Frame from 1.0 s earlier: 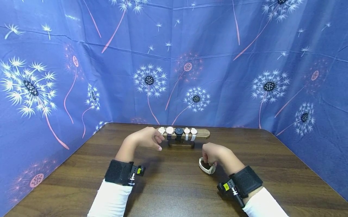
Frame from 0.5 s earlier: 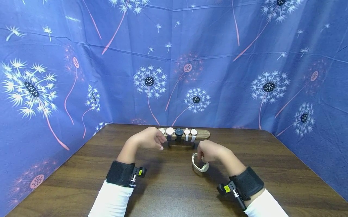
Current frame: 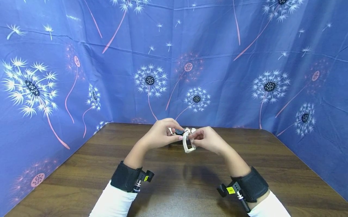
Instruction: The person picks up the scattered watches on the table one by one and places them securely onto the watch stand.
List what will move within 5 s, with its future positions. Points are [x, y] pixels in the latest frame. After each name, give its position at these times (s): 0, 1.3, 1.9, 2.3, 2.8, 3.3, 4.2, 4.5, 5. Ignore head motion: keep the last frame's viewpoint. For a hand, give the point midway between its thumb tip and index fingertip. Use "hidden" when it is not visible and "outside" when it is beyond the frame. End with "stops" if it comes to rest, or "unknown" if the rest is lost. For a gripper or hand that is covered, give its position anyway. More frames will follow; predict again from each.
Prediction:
cream-strapped watch with white face: [188, 142] [188, 133] [188, 132] [192, 127] [190, 128] [188, 132] [188, 133] [189, 132] [210, 119]
left hand: [186, 137] [186, 134] [187, 132] [194, 129] [193, 129] [192, 133] [192, 135] [192, 134] [165, 113]
right hand: [194, 142] [189, 134] [190, 133] [195, 127] [193, 130] [193, 133] [192, 134] [193, 133] [214, 118]

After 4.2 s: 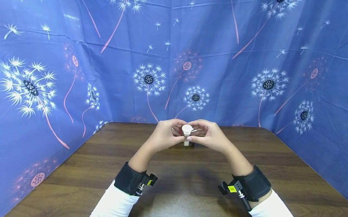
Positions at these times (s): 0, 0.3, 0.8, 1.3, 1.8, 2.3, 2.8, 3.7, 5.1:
cream-strapped watch with white face: [187, 131] [188, 131] [209, 118] [222, 122] [217, 128] [210, 130] [208, 132] [206, 132] [204, 132]
left hand: [190, 133] [191, 132] [163, 112] [149, 122] [152, 127] [157, 130] stops
right hand: [191, 133] [191, 132] [213, 117] [227, 121] [221, 126] [215, 129] [212, 131] [210, 132] [206, 132]

